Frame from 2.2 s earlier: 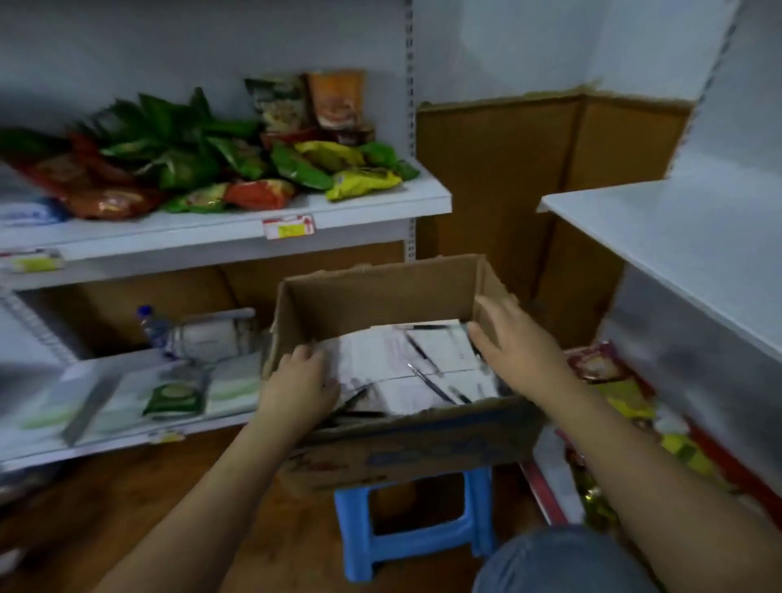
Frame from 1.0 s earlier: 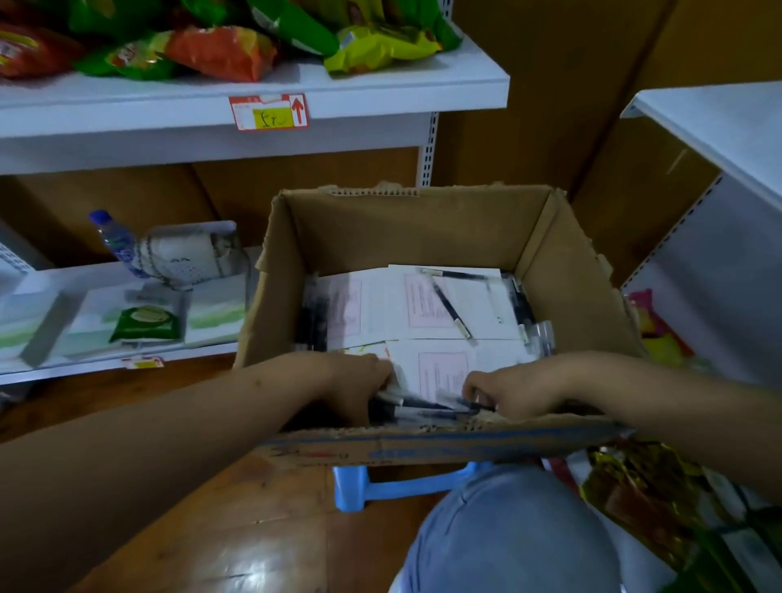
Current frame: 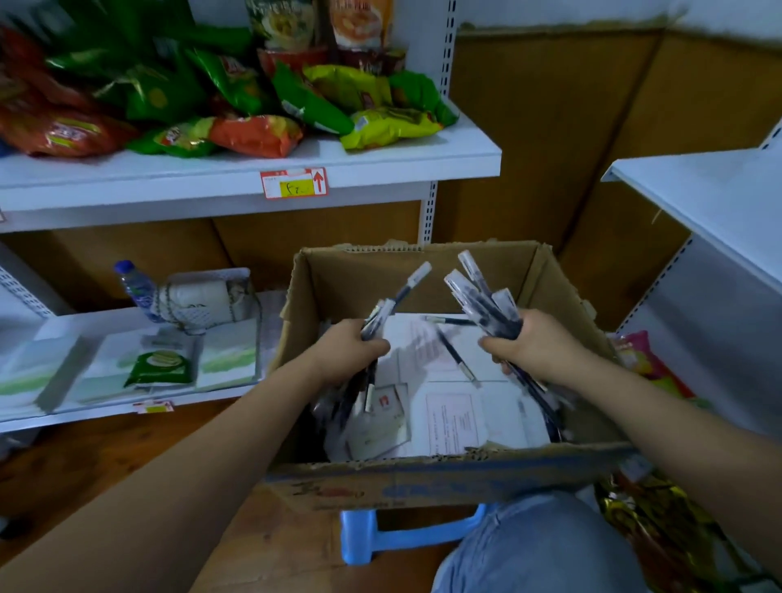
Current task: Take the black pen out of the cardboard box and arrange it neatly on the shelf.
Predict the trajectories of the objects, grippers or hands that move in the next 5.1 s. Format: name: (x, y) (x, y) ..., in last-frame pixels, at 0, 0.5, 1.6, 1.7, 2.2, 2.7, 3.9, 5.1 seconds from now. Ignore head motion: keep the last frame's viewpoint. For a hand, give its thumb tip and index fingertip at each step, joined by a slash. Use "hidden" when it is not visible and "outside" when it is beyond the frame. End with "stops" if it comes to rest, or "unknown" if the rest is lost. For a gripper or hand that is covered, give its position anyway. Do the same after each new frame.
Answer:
bunch of black pens: (369, 342) (427, 242) hidden hidden hidden hidden hidden hidden
bunch of black pens: (501, 324) (744, 234) hidden hidden hidden hidden hidden hidden
left hand: (386, 345)/(374, 352) (449, 232)/(447, 236) unknown
right hand: (478, 340)/(485, 341) (658, 216)/(644, 241) unknown

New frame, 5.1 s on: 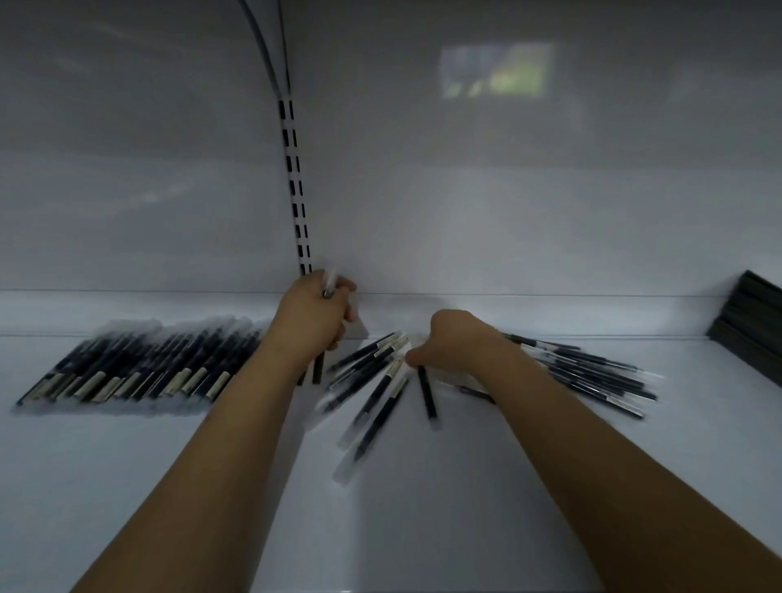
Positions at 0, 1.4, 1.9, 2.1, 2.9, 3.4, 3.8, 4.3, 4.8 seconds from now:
bunch of black pens: (373, 381) (373, 381) (373, 381) (321, 307) (292, 283) (280, 281) (344, 306) (303, 292) (274, 348)
handful of black pens: (422, 348) (373, 352) (417, 286) (427, 281) (377, 358) (461, 276) (451, 304) (417, 305) (388, 368)
left hand: (341, 286)/(350, 291) (288, 253)/(292, 266) (331, 262)/(319, 298) (355, 315)/(327, 327) (336, 283)/(325, 286) (291, 221)/(311, 234) (368, 266)/(369, 272) (338, 271)/(314, 300) (313, 337)/(283, 375)
right hand: (404, 356)/(433, 349) (360, 362)/(355, 352) (408, 293)/(421, 297) (416, 288)/(427, 284) (350, 379)/(371, 368) (430, 264)/(442, 278) (421, 283)/(421, 296) (382, 323)/(399, 338) (378, 415)/(369, 404)

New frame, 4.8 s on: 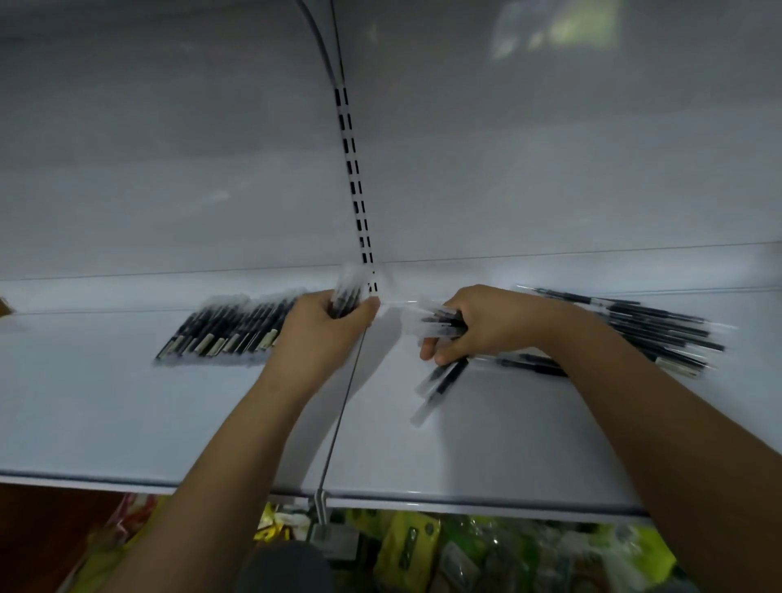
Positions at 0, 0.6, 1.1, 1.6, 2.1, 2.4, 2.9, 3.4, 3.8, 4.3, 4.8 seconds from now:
bunch of black pens: (346, 300) (422, 371) (372, 283) (415, 286) (413, 314) (390, 319) (413, 314) (485, 320) (472, 307) (499, 281) (485, 312)
handful of black pens: (442, 323) (472, 250) (633, 282) (700, 330) (530, 322) (543, 318) (573, 319) (607, 296) (739, 294) outside (630, 330)
left hand: (375, 295)/(352, 326) (447, 391)/(411, 394) (421, 262)/(413, 263) (461, 288)/(454, 284) (464, 296)/(455, 299) (425, 279)/(426, 278) (432, 273)/(434, 301) (511, 355)/(484, 351) (502, 328)/(489, 331) (525, 249)/(516, 259) (510, 296)/(507, 315)
right hand: (435, 364)/(426, 354) (458, 264)/(460, 272) (603, 246)/(596, 259) (647, 309)/(656, 354) (501, 349)/(516, 354) (509, 348)/(510, 348) (558, 343)/(585, 351) (599, 314)/(622, 306) (699, 281)/(693, 311) (721, 270)/(751, 318) (628, 346)/(647, 335)

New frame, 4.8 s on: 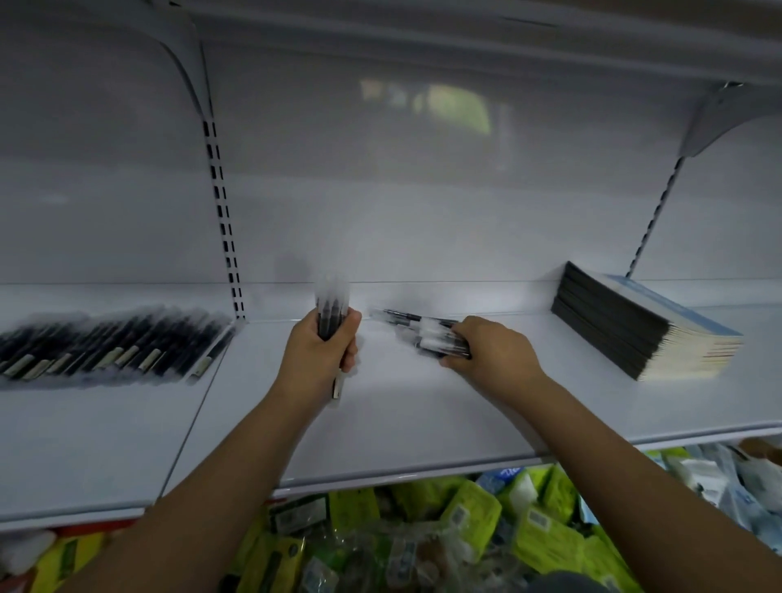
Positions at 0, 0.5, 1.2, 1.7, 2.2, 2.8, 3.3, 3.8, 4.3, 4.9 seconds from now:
bunch of black pens: (331, 324) (326, 331) (325, 324) (458, 339) (413, 287) (408, 306) (345, 274) (287, 317) (35, 301) (35, 340)
handful of black pens: (445, 340) (441, 334) (486, 306) (557, 309) (557, 315) (547, 311) (516, 305) (400, 311) (255, 314) (108, 324)
row of black pens: (112, 347) (112, 347) (112, 347) (112, 347) (112, 347) (112, 347) (112, 347) (112, 347) (112, 347) outside
left hand: (354, 312)/(352, 328) (350, 316)/(346, 336) (354, 314)/(351, 318) (460, 351)/(447, 343) (429, 295)/(424, 298) (419, 327)/(410, 329) (371, 253)/(371, 266) (310, 340)/(308, 348) (70, 309)/(54, 339) (47, 348)/(17, 339)
right hand: (443, 351)/(456, 343) (443, 349)/(448, 340) (468, 317)/(478, 321) (529, 312)/(534, 317) (528, 315)/(534, 320) (521, 317)/(528, 324) (492, 305)/(499, 321) (371, 316)/(380, 324) (224, 320)/(232, 336) (81, 334)/(145, 299)

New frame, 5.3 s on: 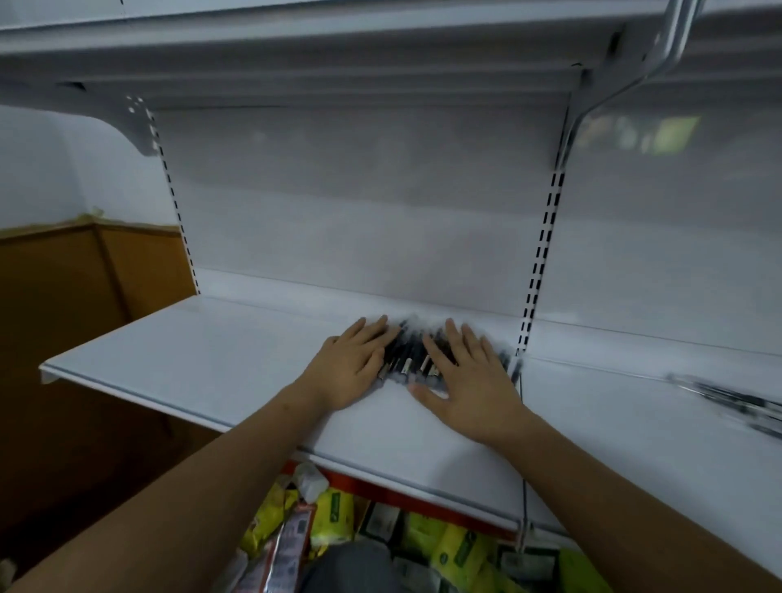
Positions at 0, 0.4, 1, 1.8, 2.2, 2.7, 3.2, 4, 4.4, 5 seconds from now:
bunch of black pens: (739, 403) (739, 403) (739, 403) (739, 403) (739, 403) (739, 403) (739, 403) (739, 403) (736, 418) (730, 431)
row of black pens: (415, 355) (415, 353) (411, 355) (433, 358) (433, 359) (430, 359) (421, 359) stops
left hand: (384, 346)/(397, 322) (390, 340)/(399, 320) (384, 376)/(395, 332) (384, 355)/(388, 324) (389, 368)/(393, 324) (388, 366)/(394, 321) (392, 369)/(409, 333) (599, 418)/(610, 412) (665, 410)/(661, 394) (694, 398)/(711, 389)
right hand: (413, 380)/(428, 329) (401, 368)/(418, 325) (406, 357)/(426, 320) (485, 374)/(515, 325) (480, 396)/(489, 347) (470, 403)/(478, 335) (450, 390)/(447, 338) (732, 366)/(730, 346) outside outside

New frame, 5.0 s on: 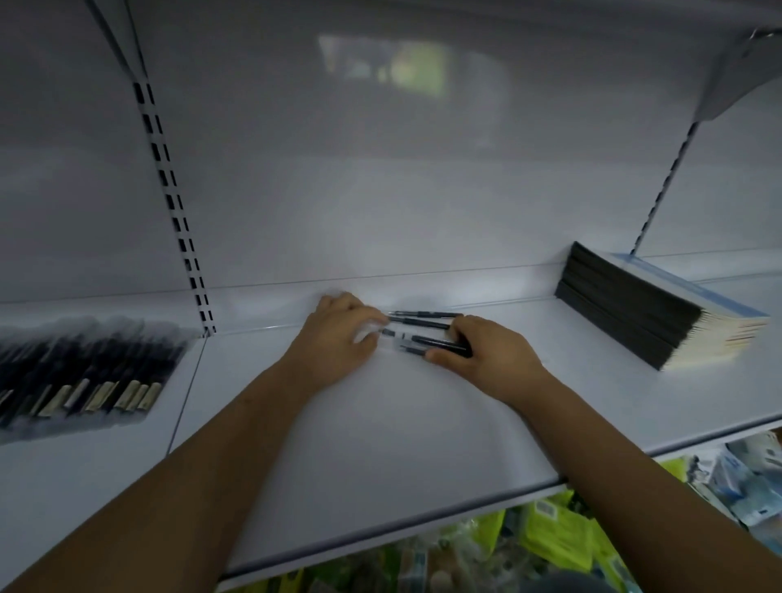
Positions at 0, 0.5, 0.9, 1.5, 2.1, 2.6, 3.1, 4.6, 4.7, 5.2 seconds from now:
bunch of black pens: (430, 339) (460, 315) (499, 318) (496, 348) (498, 349) (492, 280) (435, 265) (393, 287) (404, 281) (441, 290)
small bunch of black pens: hidden (424, 363) (414, 360) (393, 352) (392, 339) (387, 294) (403, 326) (328, 301) (331, 303) (323, 287)
left hand: (372, 331)/(386, 318) (418, 364)/(418, 331) (398, 368)/(416, 349) (387, 368)/(385, 349) (383, 352)/(368, 350) (385, 314)/(383, 322) (412, 356)/(417, 331) (357, 274)/(352, 298) (358, 274)/(354, 297) (337, 285)/(349, 302)
right hand: (428, 348)/(459, 348) (462, 318)/(454, 322) (504, 321)/(496, 327) (495, 359)/(506, 341) (501, 354)/(512, 351) (481, 299)/(480, 307) (418, 277)/(424, 292) (445, 283)/(430, 284) (454, 265)/(438, 265) (434, 294)/(433, 311)

